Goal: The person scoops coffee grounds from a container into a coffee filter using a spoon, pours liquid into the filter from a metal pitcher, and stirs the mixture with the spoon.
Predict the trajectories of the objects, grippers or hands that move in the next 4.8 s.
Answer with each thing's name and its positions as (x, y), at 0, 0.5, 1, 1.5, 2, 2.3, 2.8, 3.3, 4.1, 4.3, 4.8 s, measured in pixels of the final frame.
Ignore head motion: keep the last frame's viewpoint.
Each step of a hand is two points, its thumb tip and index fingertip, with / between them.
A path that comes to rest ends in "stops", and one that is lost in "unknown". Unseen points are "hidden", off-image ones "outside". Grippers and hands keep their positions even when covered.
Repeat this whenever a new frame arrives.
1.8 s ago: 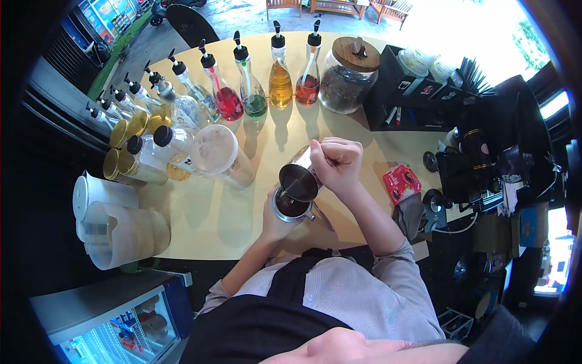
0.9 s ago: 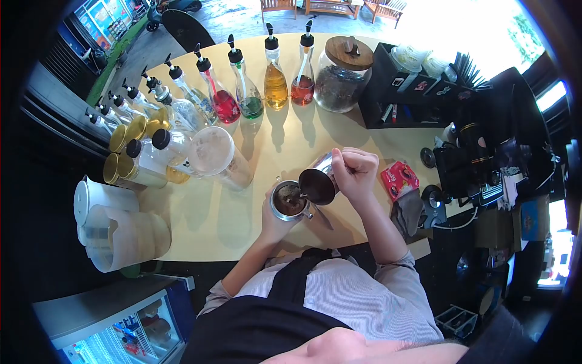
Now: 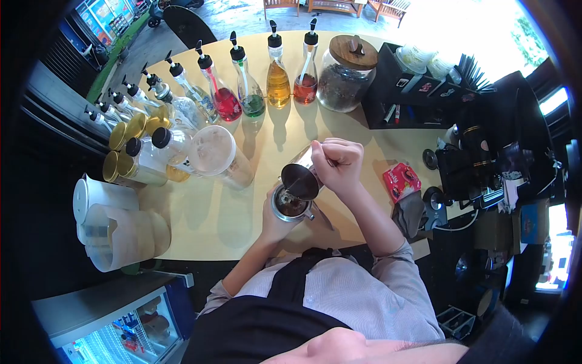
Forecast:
stainless steel pitcher: (305, 177) (313, 186) (324, 181) (318, 172) (328, 168) stops
metal spoon: (323, 217) (323, 217) (323, 217) (323, 217) (323, 217) (323, 217) (322, 212) (347, 207) (313, 210) (314, 208) (308, 205)
right hand: (313, 143)/(331, 164) (321, 155)/(341, 176) (335, 150)/(349, 171) (328, 140)/(341, 162) (349, 148)/(350, 164) (351, 155)/(351, 167) (323, 216)/(328, 212) (354, 205)/(355, 203) (319, 214)/(313, 208) (322, 211)/(319, 205) (317, 211)/(314, 206)

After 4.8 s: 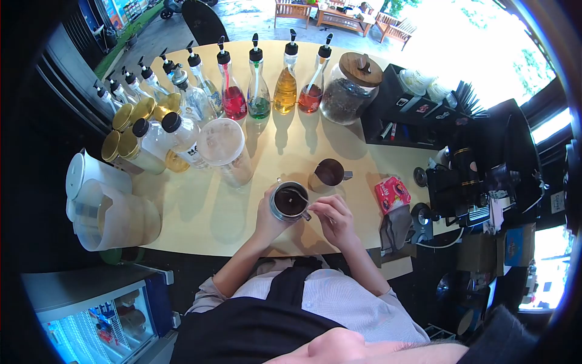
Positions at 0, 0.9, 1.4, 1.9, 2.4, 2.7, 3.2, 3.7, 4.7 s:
metal spoon: (309, 202) (306, 212) (309, 208) (311, 205) (310, 216) (303, 221) (324, 202) (310, 203) (289, 203)
right hand: (314, 211)/(312, 205) (311, 219)/(311, 215) (312, 217)/(312, 214) (314, 214)/(316, 210) (316, 229)/(318, 224) (305, 230)/(307, 226) (329, 204)/(327, 204) (312, 208)/(312, 204) (288, 196)/(296, 197)

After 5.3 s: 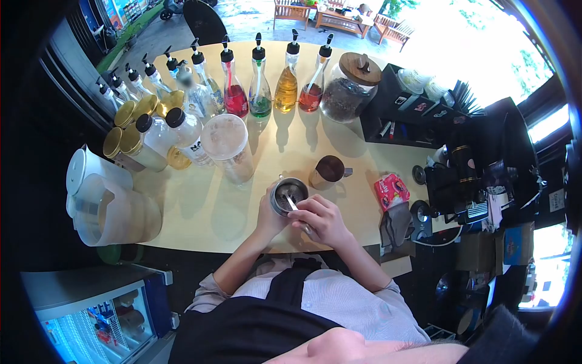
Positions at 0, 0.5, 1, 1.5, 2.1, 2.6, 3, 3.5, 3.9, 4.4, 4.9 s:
metal spoon: (296, 209) (303, 207) (310, 202) (308, 211) (310, 204) (310, 203) (312, 204) (310, 207) (316, 204) (317, 208) (316, 192)
right hand: (293, 222)/(294, 214) (303, 217)/(303, 210) (309, 213)/(310, 208) (305, 216)/(305, 211) (308, 210)/(310, 205) (311, 208)/(311, 207) (313, 209)/(315, 207) (310, 209)/(310, 207) (314, 209)/(320, 204) (325, 207)/(325, 204) (326, 192)/(328, 189)

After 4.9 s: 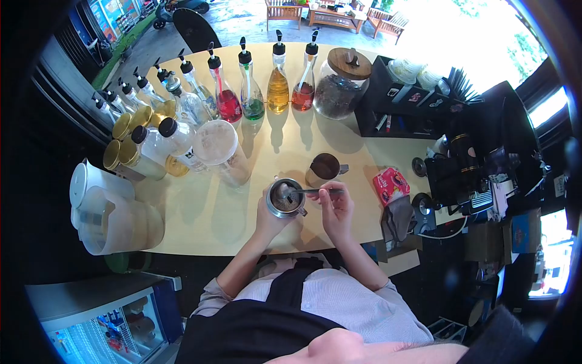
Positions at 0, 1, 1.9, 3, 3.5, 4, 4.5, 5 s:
stainless steel pitcher: (324, 168) (324, 168) (324, 168) (327, 166) (326, 172) (320, 169) (314, 168) (310, 165)
metal spoon: (310, 191) (308, 196) (346, 193) (324, 206) stops
right hand: (319, 190)/(322, 187) (306, 202)/(310, 197) (370, 199)/(360, 197) (348, 170)/(351, 165) (345, 155)/(345, 172) (337, 142)/(336, 162) (328, 141)/(332, 160) unknown

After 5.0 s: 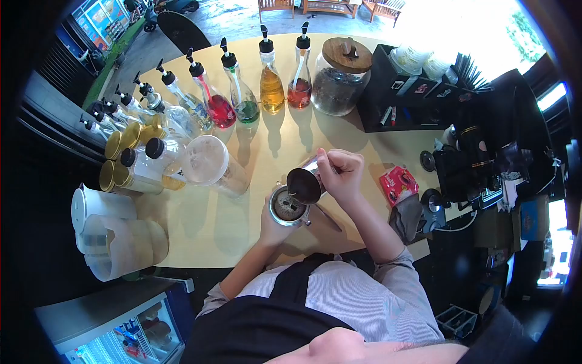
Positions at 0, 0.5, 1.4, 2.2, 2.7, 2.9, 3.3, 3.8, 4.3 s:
stainless steel pitcher: (308, 181) (303, 179) (296, 181) (302, 190) (309, 197) (315, 196) (317, 191) (311, 182) (299, 179)

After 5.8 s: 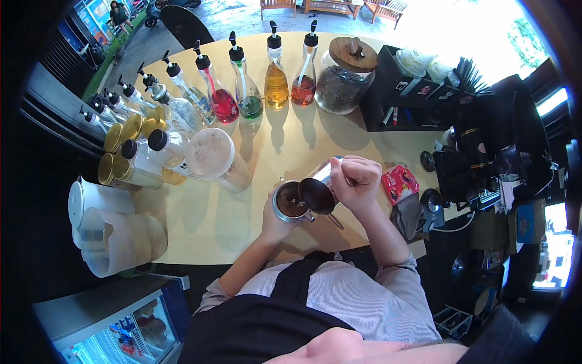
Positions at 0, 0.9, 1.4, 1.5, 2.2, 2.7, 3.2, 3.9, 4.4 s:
stainless steel pitcher: (320, 189) (327, 184) (322, 178) (321, 177) (311, 176) (311, 184) (319, 189) (327, 185) (323, 177)
right hand: (331, 160)/(349, 182) (338, 155)/(350, 177) (334, 147)/(346, 170) (333, 147)/(347, 169) (320, 146)/(338, 169) (320, 153)/(341, 176) (329, 159)/(347, 183) (339, 156)/(352, 179) (335, 148)/(347, 170)

